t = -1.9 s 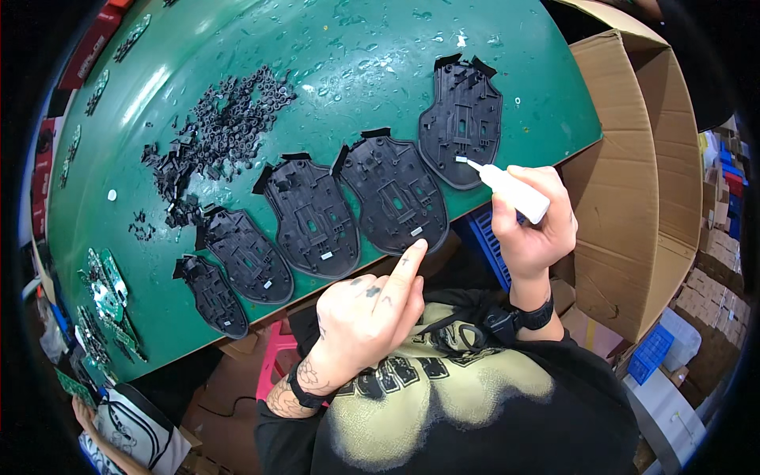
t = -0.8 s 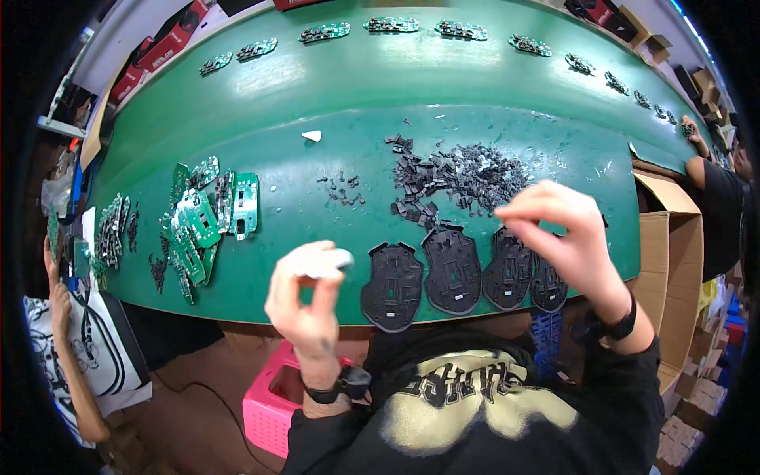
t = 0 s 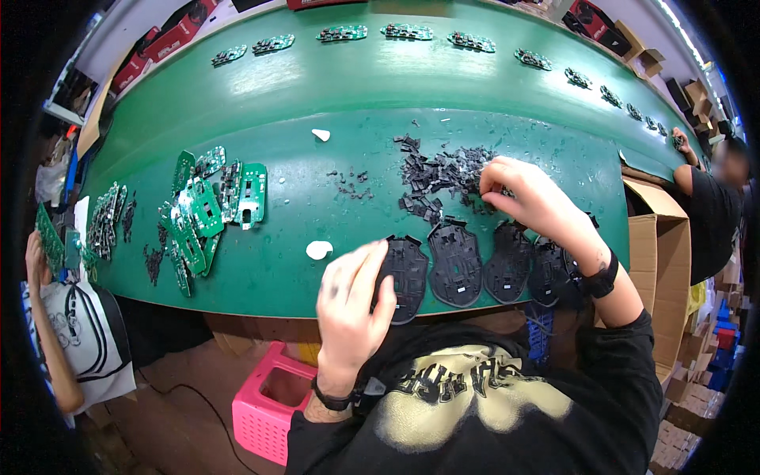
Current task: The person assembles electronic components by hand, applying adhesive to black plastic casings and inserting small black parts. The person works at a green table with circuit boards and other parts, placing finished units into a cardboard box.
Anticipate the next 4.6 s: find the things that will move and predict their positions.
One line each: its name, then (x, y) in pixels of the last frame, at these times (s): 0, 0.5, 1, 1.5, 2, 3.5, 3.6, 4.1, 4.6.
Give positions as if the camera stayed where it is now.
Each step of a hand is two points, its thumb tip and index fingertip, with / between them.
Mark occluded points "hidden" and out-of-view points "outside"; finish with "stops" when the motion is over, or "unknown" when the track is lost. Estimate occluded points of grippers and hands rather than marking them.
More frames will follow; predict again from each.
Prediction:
black plastic mouse casing: (403, 280) (397, 272) (451, 280) (442, 276) (413, 273) (545, 242) (543, 239) (577, 109) (572, 106)
left hand: (384, 281)/(381, 247) (384, 258)/(365, 238) (439, 257)/(429, 233) (429, 256)/(422, 242) (396, 255)/(389, 236) (526, 227)/(508, 203) (524, 227)/(506, 201) (401, 263)/(385, 233) (401, 265)/(399, 245)
right hand: (491, 199)/(491, 191) (507, 280)/(500, 276) (490, 298)/(490, 290) (472, 296)/(477, 286) (469, 203)/(478, 200) (553, 237)/(552, 212) (548, 235)/(543, 211) (576, 99)/(581, 93) (569, 89)/(572, 88)

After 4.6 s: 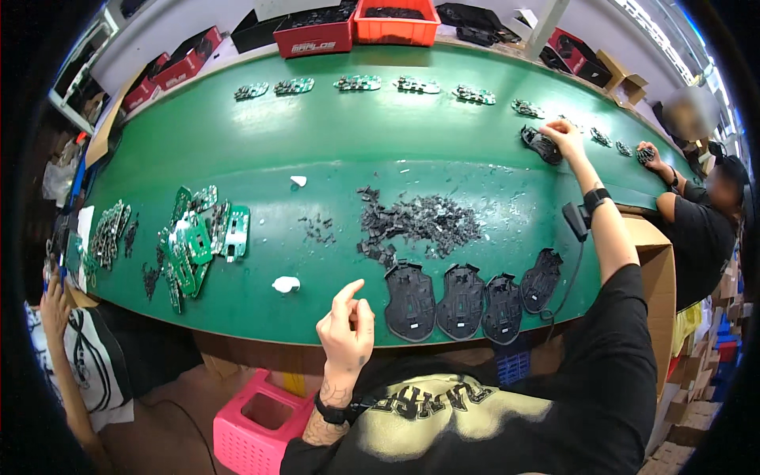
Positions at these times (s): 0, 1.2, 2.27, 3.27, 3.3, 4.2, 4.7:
black plastic mouse casing: (541, 145) (561, 147) stops
black plastic mouse casing: (410, 302) (356, 309) (379, 313) (366, 303) (365, 302) (453, 273) (504, 139)
left hand: (361, 301)/(359, 283) (349, 294)/(342, 270) (376, 301)/(361, 269) (362, 302)/(335, 267) (362, 301)/(334, 264) (446, 288)/(415, 232) (441, 314)/(452, 290)
right hand: (540, 129)/(545, 127) (410, 194)/(408, 188) (419, 323)/(419, 316) (411, 260)/(399, 253) (412, 257)/(399, 252) (463, 253)/(456, 244) (504, 131)/(505, 125)

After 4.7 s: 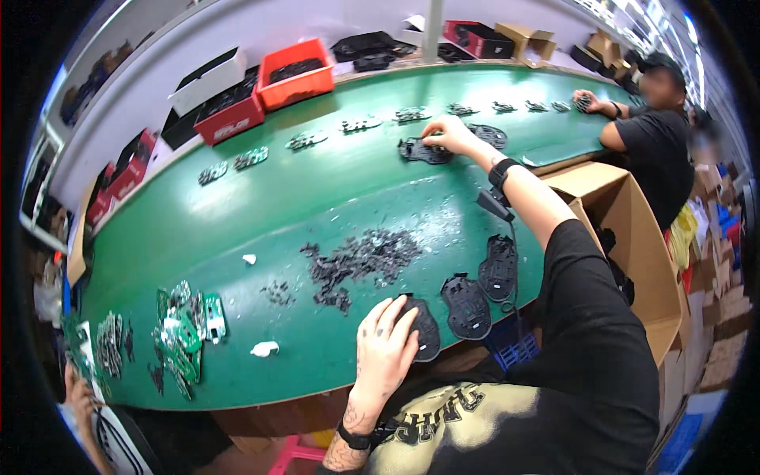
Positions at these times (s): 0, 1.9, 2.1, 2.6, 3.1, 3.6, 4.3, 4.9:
black plastic mouse casing: (425, 151) (473, 141) stops
right hand: (425, 143)/(425, 136) (590, 143)/(586, 144) stops

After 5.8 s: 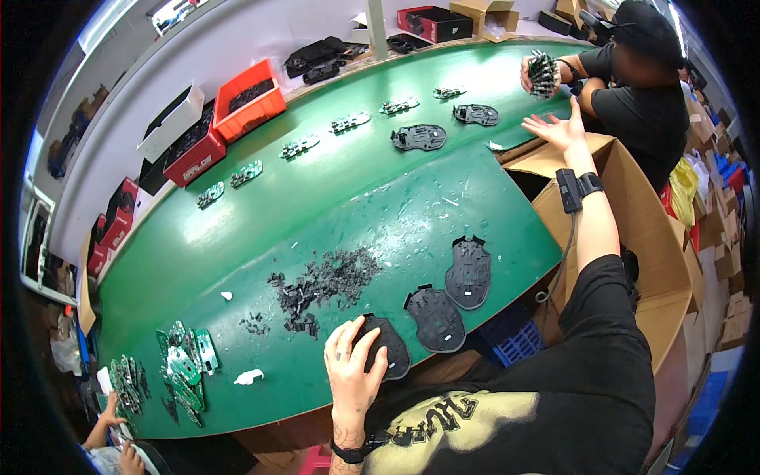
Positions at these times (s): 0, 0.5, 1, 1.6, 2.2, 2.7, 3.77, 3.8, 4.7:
stack of green circuit boards: (541, 74) (559, 111) (555, 105) (524, 79) (243, 279) (173, 357) (184, 362) stops
left hand: (380, 350)/(376, 332) (378, 350)/(373, 333) (382, 330)/(387, 316) (368, 347)/(368, 333) (276, 348)/(164, 299) (184, 365)/(150, 351) (205, 368)/(166, 366) (203, 370)/(165, 369) (373, 338)/(349, 318)
right hand: (571, 96)/(546, 115) (579, 99)/(548, 96) (580, 99)/(546, 89) (550, 74)/(514, 68) (237, 277)/(225, 254) (150, 342)/(161, 351) (174, 306)/(191, 298) (173, 301)/(189, 297) (341, 248)/(337, 243)

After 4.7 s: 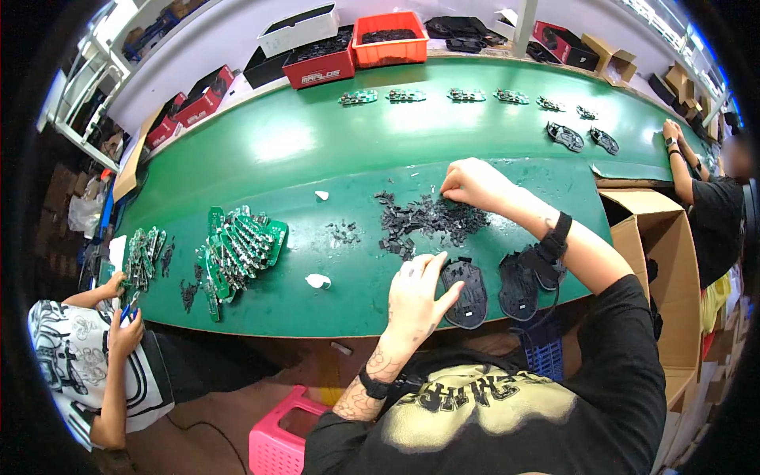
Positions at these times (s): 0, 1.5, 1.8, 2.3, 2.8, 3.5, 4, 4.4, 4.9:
black plastic mouse casing: (464, 293) (409, 294) (397, 300) (382, 301) (429, 264) (514, 241) (538, 130) stops
black plastic mouse casing: (518, 286) (518, 286) (518, 286) (518, 286) (518, 286) (518, 286) (518, 286) (487, 297) (436, 301)
left hand: (456, 284)/(444, 258) (404, 276)/(400, 264) (384, 284)/(376, 268) (368, 289)/(361, 266) (419, 266)/(396, 231) (507, 252)/(489, 212) (504, 288)/(516, 270) (471, 297)/(468, 284) (433, 291)/(418, 268)
right hand: (450, 196)/(447, 191) (436, 305)/(437, 298) (421, 283)/(419, 270) (416, 248)/(416, 245) (491, 220)/(488, 213) (524, 235)/(519, 222) (538, 124)/(535, 118) (538, 105)/(541, 94) (495, 215)/(490, 207)

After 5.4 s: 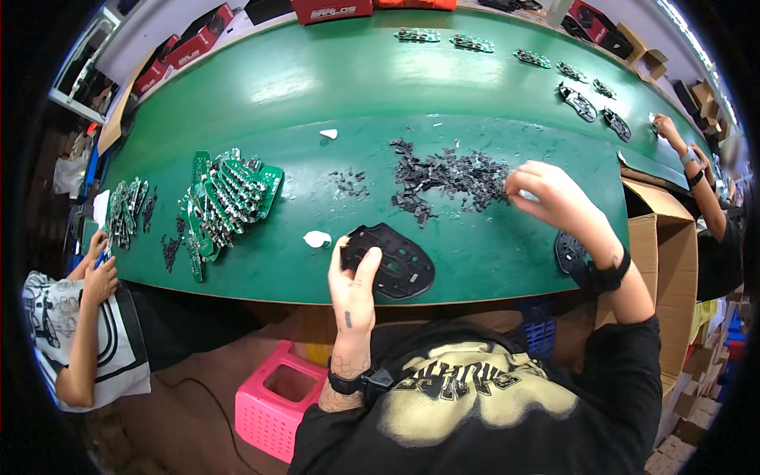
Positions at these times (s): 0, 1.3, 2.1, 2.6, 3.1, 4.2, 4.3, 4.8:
black plastic mouse casing: (391, 261) (400, 261) (393, 252) (395, 252) (414, 248) (563, 96) stops
black plastic mouse casing: (571, 251) (571, 251) (571, 251) (571, 251) (571, 251) (571, 251) (571, 251) (512, 251)
left hand: (376, 249)/(367, 235) (393, 238)/(392, 222) (379, 234)/(375, 219) (383, 236)/(378, 220) (402, 233)/(390, 215) (550, 278)/(568, 259) (550, 280)/(565, 262) (493, 285)/(510, 268)
right hand: (515, 200)/(516, 194) (437, 278)/(432, 269) (431, 221)/(443, 221) (427, 221)/(429, 217) (434, 243)/(434, 230) (552, 95)/(547, 88) (542, 131)/(536, 122) (493, 175)/(490, 168)

